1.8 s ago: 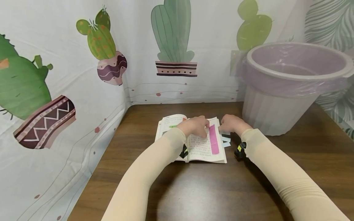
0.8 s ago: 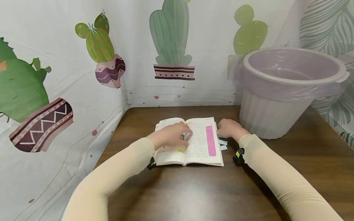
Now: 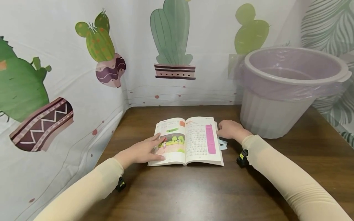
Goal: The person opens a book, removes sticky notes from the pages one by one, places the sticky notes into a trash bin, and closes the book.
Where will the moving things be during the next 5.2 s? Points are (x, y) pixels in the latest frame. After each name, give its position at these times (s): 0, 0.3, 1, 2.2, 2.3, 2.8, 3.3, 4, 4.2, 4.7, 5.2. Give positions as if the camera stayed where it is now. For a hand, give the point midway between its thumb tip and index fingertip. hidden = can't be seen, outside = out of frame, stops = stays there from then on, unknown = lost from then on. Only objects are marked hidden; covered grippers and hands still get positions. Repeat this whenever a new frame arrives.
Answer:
right hand: (215, 133) (215, 133) (208, 126) (185, 131) (184, 133) (180, 138) (178, 141) (178, 143) (178, 143) (180, 142) (190, 132)

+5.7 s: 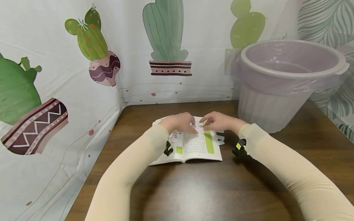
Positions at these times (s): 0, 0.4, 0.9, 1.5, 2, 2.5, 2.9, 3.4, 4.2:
light blue sticky note: (217, 131) (217, 131) (213, 130) (213, 130) (212, 130) (212, 132) (212, 132) (212, 125) (214, 66)
left hand: (192, 129) (195, 130) (200, 130) stops
right hand: (197, 126) (205, 126) (212, 130) (214, 130) (213, 130) (213, 130) (215, 130) (215, 121) (221, 58)

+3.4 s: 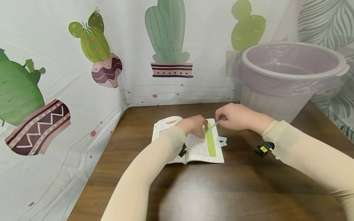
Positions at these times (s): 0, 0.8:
light blue sticky note: (213, 126) (216, 68)
right hand: (216, 122) (223, 60)

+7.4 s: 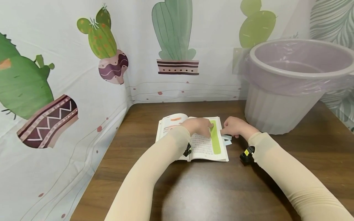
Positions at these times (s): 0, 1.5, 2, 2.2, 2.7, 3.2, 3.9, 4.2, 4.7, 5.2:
left hand: (208, 130) (205, 131) (185, 134) (179, 136) (162, 142) (158, 146) (156, 147) (155, 147) stops
right hand: (220, 132) (220, 131) (220, 131) (220, 131) (220, 132) (219, 133) (207, 131) (201, 132) (188, 134) (182, 137)

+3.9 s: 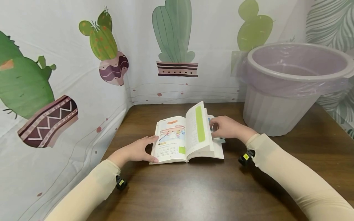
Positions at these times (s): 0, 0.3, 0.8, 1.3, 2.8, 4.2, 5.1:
light blue sticky note: (222, 137) (222, 137) (222, 137) (222, 137) (222, 137) (222, 137) (215, 134)
left hand: (155, 148) (154, 148) (154, 149) (152, 148) (160, 139) (200, 127) (204, 129)
right hand: (206, 132) (199, 133) (187, 135) (181, 138) (176, 144) (208, 133) (216, 137)

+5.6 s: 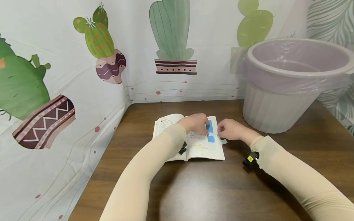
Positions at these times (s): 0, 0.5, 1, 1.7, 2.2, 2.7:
light blue sticky note: (213, 134) (213, 135) (213, 132) (220, 124) (224, 115) (238, 67)
right hand: (215, 135) (214, 133) (212, 130) (218, 122) (225, 110) (241, 60)

